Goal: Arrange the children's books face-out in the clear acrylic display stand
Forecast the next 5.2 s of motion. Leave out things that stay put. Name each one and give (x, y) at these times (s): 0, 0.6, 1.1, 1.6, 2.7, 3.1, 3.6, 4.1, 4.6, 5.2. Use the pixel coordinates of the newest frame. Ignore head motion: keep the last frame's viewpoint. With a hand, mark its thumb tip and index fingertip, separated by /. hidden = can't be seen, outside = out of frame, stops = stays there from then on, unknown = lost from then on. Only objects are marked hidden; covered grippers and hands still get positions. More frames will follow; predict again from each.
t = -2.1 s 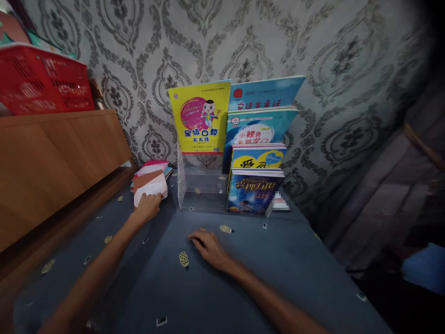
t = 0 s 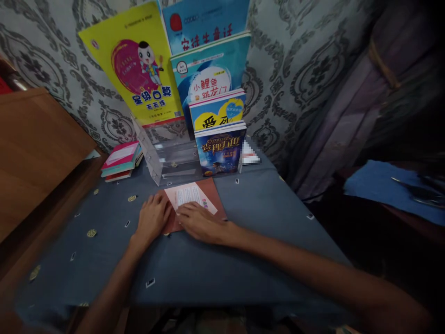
brown and white children's picture puzzle book: (192, 204) (190, 204) (191, 204) (189, 205) (195, 228) (197, 229) (195, 224) stops
left hand: (170, 205)/(169, 203) (182, 200)/(184, 191) (182, 200)/(179, 191) (182, 201)/(179, 191) (192, 206)/(197, 198) (188, 204)/(194, 197) (184, 201)/(186, 194) (183, 201)/(186, 194) (182, 201)/(185, 194) (167, 190)/(170, 180)
right hand: (182, 224)/(177, 225) (188, 209)/(188, 191) (189, 210)/(190, 191) (189, 210)/(190, 192) (201, 210)/(196, 207) (195, 199)/(194, 187) (202, 198)/(200, 192) (204, 201)/(201, 192) (204, 202)/(201, 193) (189, 207)/(185, 198)

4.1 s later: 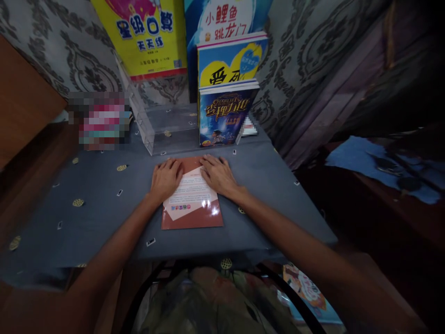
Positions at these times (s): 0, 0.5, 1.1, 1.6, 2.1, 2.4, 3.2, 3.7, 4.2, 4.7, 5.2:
brown and white children's picture puzzle book: (191, 190) (191, 191) (191, 192) (191, 192) (191, 194) (191, 193) (184, 191) (182, 189) (185, 187) stops
left hand: (181, 169)/(183, 163) (180, 169)/(182, 163) (163, 157)/(166, 148) (162, 155)/(166, 151) (166, 160)/(171, 157) (173, 170)/(177, 164) (180, 192)/(186, 182) (195, 161)/(196, 153) (207, 172)/(212, 166) (213, 183)/(217, 172) (212, 177)/(215, 166)
right hand: (203, 169)/(199, 161) (203, 171)/(199, 162) (187, 175)/(182, 167) (168, 179)/(164, 174) (171, 181)/(166, 173) (192, 163)/(190, 156) (217, 164)/(212, 163) (221, 158)/(215, 163) (222, 155)/(217, 164) (221, 156)/(217, 165) (223, 155)/(217, 160)

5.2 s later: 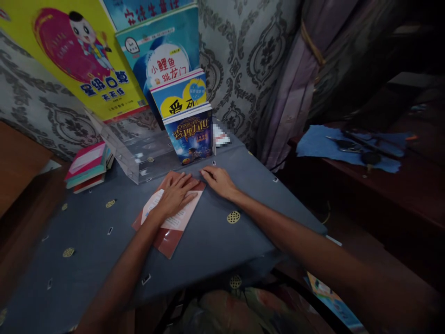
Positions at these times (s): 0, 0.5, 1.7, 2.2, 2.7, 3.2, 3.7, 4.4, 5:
brown and white children's picture puzzle book: (171, 209) (170, 209) (168, 209) (169, 209) (166, 211) stops
left hand: (196, 194)/(198, 182) (196, 193)/(199, 183) (183, 223)/(192, 213) (171, 246)/(182, 233) (165, 259)/(175, 244) (190, 243)/(189, 230) (188, 236)/(187, 224) (136, 215)/(143, 206) (134, 217)/(143, 206)
right hand: (200, 171)/(198, 176) (198, 177)/(199, 185) (198, 178)/(201, 187) (197, 178)/(200, 187) (190, 189)/(197, 197) (184, 193)/(180, 191) (185, 208)/(177, 203) (192, 232)/(183, 227) (145, 243)/(137, 234)

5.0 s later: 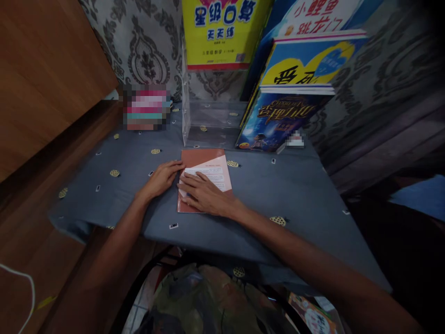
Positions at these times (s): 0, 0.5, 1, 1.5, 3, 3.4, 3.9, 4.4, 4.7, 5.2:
brown and white children's picture puzzle book: (205, 179) (205, 179) (208, 180) (215, 187) (201, 184) (199, 192) (200, 193) (199, 192) stops
left hand: (177, 171)/(187, 166) (179, 172)/(186, 166) (175, 183)/(189, 183) (188, 193)/(204, 191) (206, 144)/(199, 157) (210, 160)/(200, 168) (208, 164)/(213, 164) (210, 165)/(214, 166) (214, 181)/(215, 168) (210, 215)/(218, 183)
right hand: (182, 198)/(176, 188) (187, 228)/(178, 215) (220, 181)/(213, 172) (222, 180)/(216, 172) (244, 169)/(234, 170) (231, 174)/(227, 168) (232, 171)/(222, 166) stops

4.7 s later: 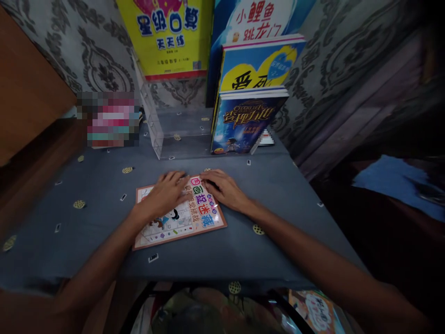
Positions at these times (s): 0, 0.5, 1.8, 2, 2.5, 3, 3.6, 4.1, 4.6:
brown and white children's picture puzzle book: (179, 210) (179, 207) (180, 189) stops
left hand: (191, 195)/(192, 180) (192, 236)/(196, 197) (205, 207)/(213, 199) (200, 210)/(210, 202) (195, 219)/(203, 207) (180, 223)/(185, 212) (153, 218)/(155, 220) (193, 179)/(200, 169) (159, 183)/(158, 179)
right hand: (204, 183)/(194, 179) (206, 183)/(196, 178) (208, 182)/(201, 172) (206, 187)/(202, 172) (209, 205)/(201, 172) (210, 206)/(201, 173) unknown

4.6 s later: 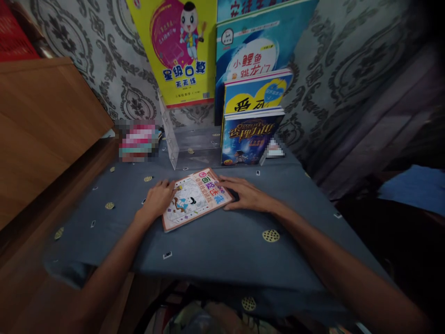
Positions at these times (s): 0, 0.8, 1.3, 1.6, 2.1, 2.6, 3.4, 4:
brown and white children's picture puzzle book: (192, 198) (202, 201) (199, 202) (199, 203) (197, 205) (196, 197) (193, 181) (190, 176)
left hand: (175, 190)/(174, 187) (204, 230)/(202, 208) (200, 226)/(198, 207) (184, 203)/(178, 188) (182, 198)/(180, 191) (173, 190)/(176, 181) (175, 185)/(182, 174) (169, 183)/(173, 165)
right hand: (222, 209)/(213, 183) (218, 192)/(214, 183) (203, 222)/(200, 199) (204, 222)/(199, 200) (204, 218)/(202, 196) (212, 197)/(210, 176) (212, 191)/(218, 167) (214, 184)/(216, 165)

